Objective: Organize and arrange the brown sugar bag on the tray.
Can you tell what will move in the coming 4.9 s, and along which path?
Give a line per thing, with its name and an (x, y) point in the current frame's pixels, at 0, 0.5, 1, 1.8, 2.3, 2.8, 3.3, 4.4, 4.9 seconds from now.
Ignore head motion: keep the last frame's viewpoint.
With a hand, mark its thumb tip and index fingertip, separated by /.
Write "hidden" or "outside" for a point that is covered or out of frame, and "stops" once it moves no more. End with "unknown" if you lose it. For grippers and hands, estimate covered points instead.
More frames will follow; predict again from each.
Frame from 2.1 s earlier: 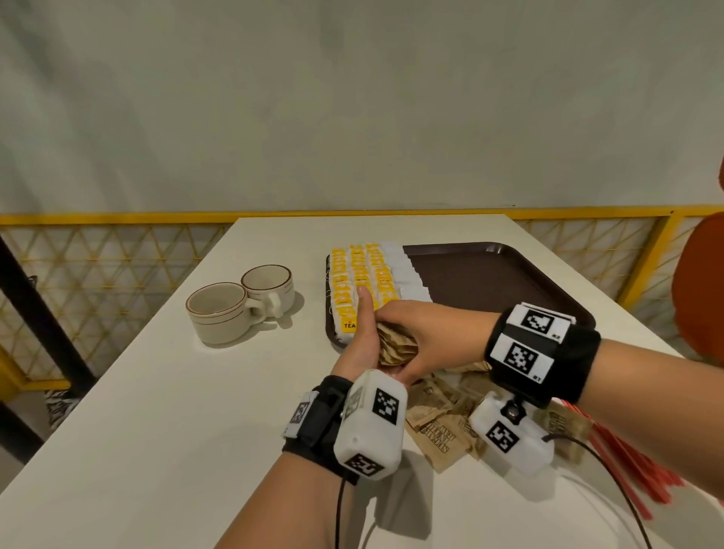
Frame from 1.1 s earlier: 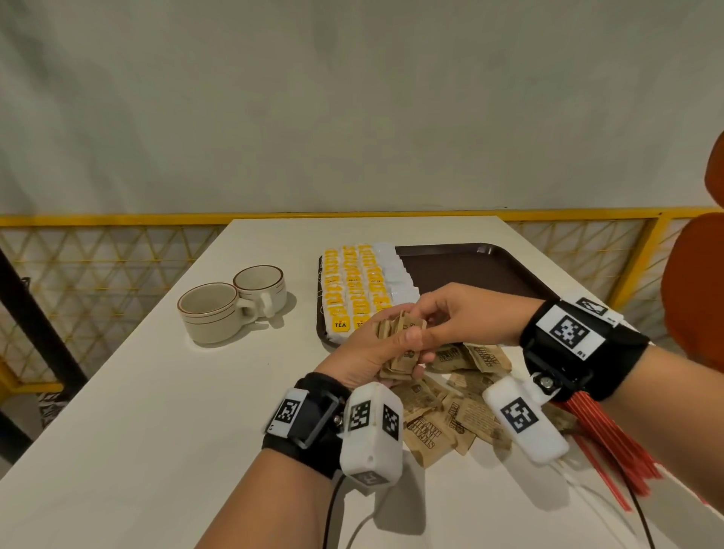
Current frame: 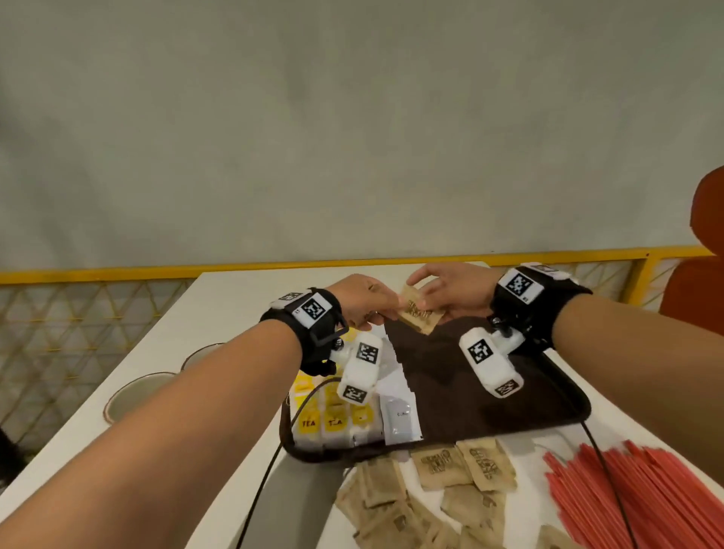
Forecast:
small stack of brown sugar packets: (420, 310) (412, 279) (405, 302) (397, 314) (394, 314) (396, 316) (395, 316) (409, 283) (412, 282)
left hand: (408, 303)/(401, 307) (398, 272)/(398, 275) (387, 292)/(384, 293) (381, 298)/(380, 300) (381, 298)/(379, 299) (381, 301)/(378, 302) (377, 269)/(384, 264) (400, 273)/(403, 276) (401, 268)/(400, 274)
right hand: (419, 306)/(408, 288) (410, 284)/(407, 279) (406, 301)/(410, 304) (400, 320)/(407, 309) (399, 321)/(404, 309) (403, 324)/(407, 311) (401, 291)/(406, 296) (411, 289)/(413, 280) (414, 285)/(412, 280)

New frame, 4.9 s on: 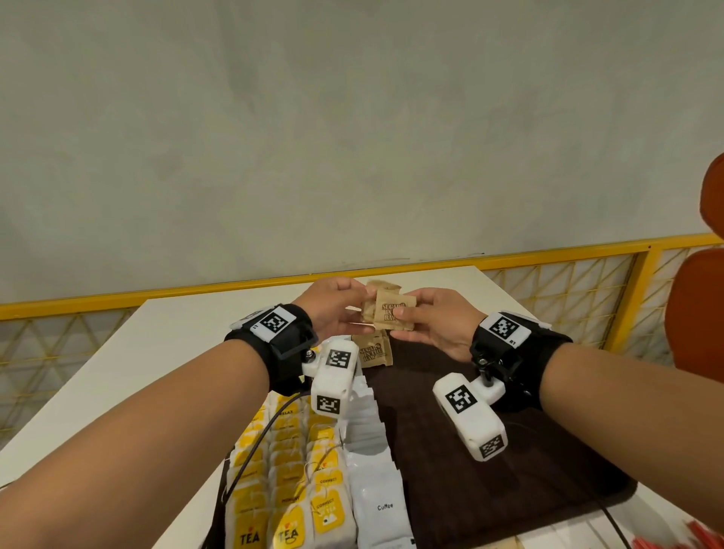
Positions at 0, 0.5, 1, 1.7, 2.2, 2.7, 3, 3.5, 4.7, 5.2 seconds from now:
small stack of brown sugar packets: (390, 309) (391, 307) (388, 316) (401, 322) (392, 358) (388, 364) (385, 366) (381, 363) stops
left hand: (376, 292)/(375, 299) (356, 284)/(358, 288) (374, 304)/(380, 307) (374, 316)/(379, 317) (370, 337)/(368, 337) (370, 350)/(366, 350) (369, 351)/(364, 351) (347, 311)/(360, 318) (368, 352)/(361, 345) (363, 348)/(358, 344)
right hand: (393, 312)/(391, 305) (407, 313)/(403, 308) (398, 314)/(392, 309) (416, 321)/(409, 317) (399, 360)/(399, 356) (401, 372)/(401, 358) (403, 382)/(403, 362) (398, 373)/(404, 353) (390, 373)/(401, 367) (396, 368)/(403, 365)

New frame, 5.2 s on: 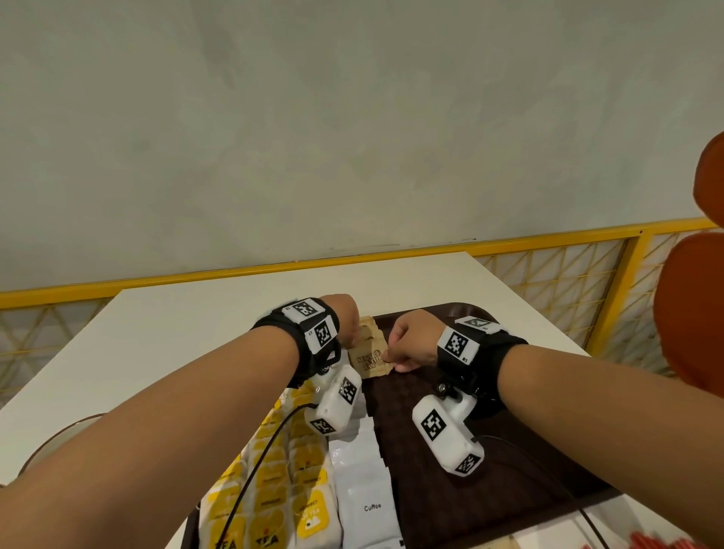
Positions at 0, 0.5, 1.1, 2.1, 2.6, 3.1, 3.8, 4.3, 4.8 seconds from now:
left hand: (351, 338)/(345, 333) (306, 289)/(309, 295) (259, 308)/(250, 331) (258, 311)/(250, 335) (244, 312)/(240, 336) outside outside outside outside
right hand: (385, 358)/(392, 356) (387, 341)/(386, 325) (377, 347)/(376, 343) (387, 363)/(389, 355) (392, 353)/(399, 355) outside outside outside outside

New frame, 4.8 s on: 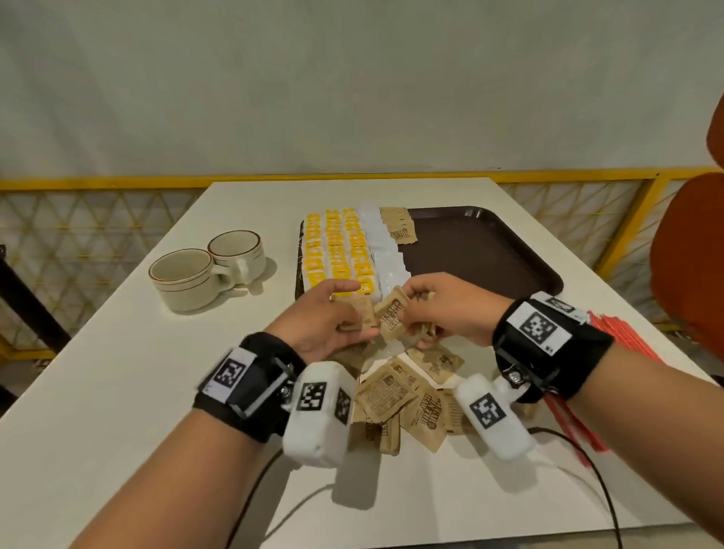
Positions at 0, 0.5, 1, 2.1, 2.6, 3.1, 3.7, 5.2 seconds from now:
bunch of brown sugar packets: (382, 314) (382, 286) (388, 284) (380, 296) (379, 288) (378, 288) (366, 304) (385, 293)
left hand: (361, 318)/(366, 286) (351, 284)/(361, 277) (348, 282)/(349, 277) (357, 283)/(364, 282) (346, 274)/(359, 281) (345, 280)/(353, 283) (351, 284)/(368, 272) (373, 298)/(374, 310)
right hand: (397, 319)/(397, 316) (394, 283)/(386, 283) (401, 283)/(382, 279) (389, 296)/(377, 299) (390, 287)/(381, 289) (397, 285)/(391, 287) (383, 288)/(377, 292) (383, 291)/(379, 277)

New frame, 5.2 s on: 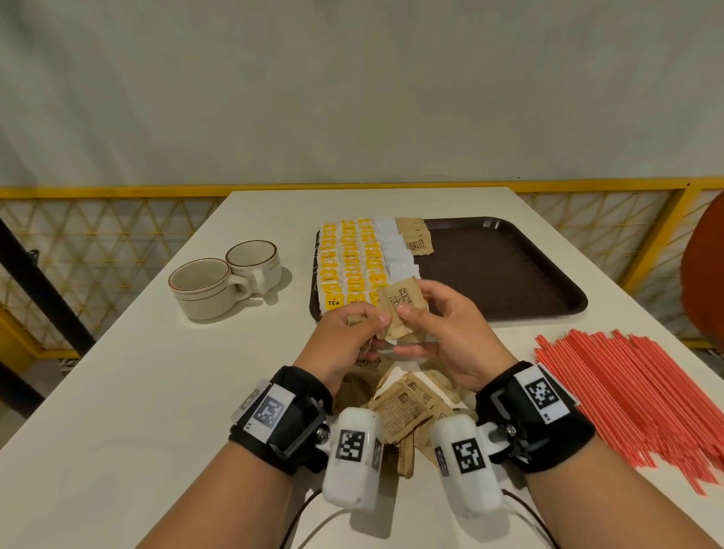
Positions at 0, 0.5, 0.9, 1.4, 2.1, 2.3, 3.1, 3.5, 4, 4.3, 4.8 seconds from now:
bunch of brown sugar packets: (400, 307) (403, 311) (397, 293) (395, 311) (372, 324) (361, 322) (350, 370) (360, 367) (325, 336) (308, 315) (366, 298)
left hand: (388, 312)/(389, 325) (373, 310)/(377, 315) (370, 289)/(379, 288) (368, 308)/(376, 303) (368, 301)/(383, 292) (357, 294)/(377, 299) (363, 402)/(355, 365) (358, 392)/(359, 362) (340, 349)/(339, 324) (329, 317)/(331, 303) (365, 298)/(372, 292)
right hand: (398, 305)/(394, 290) (412, 312)/(407, 283) (411, 300)/(410, 302) (406, 316)/(410, 294) (381, 327)/(394, 303) (362, 321)/(364, 287) (392, 477)/(366, 397) (392, 417)/(371, 396) (409, 374)/(379, 349) (377, 426)/(347, 369) (387, 296)/(369, 253)

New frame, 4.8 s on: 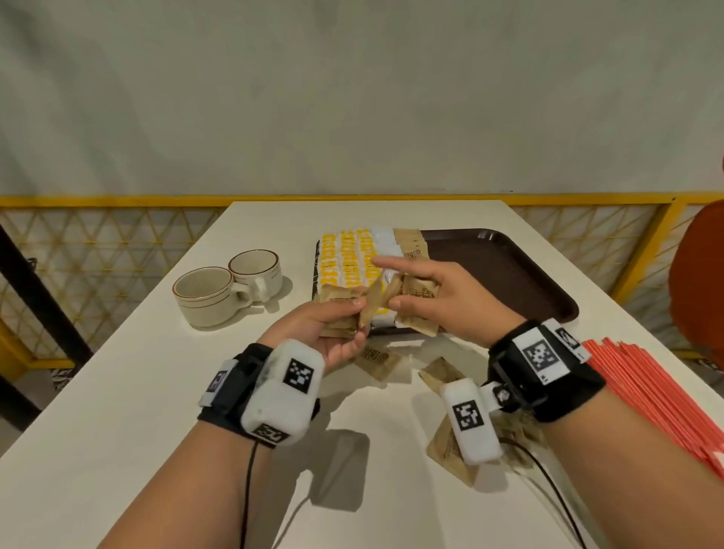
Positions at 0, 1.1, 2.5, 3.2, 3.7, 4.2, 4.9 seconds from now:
bunch of brown sugar packets: (368, 306) (404, 337) (387, 318) (379, 325) (376, 320) (381, 326) (382, 325)
left hand: (367, 306)/(373, 300) (405, 319)/(417, 319) (379, 316)/(390, 297) (384, 309)/(388, 301) (361, 282)/(389, 296) (352, 281)/(394, 308) (366, 276)/(415, 305)
right hand: (387, 304)/(370, 262) (399, 327)/(390, 320) (402, 301)/(401, 295) (423, 304)/(417, 277) (379, 298)/(402, 303) (372, 353)/(364, 301) (366, 365)/(357, 310)

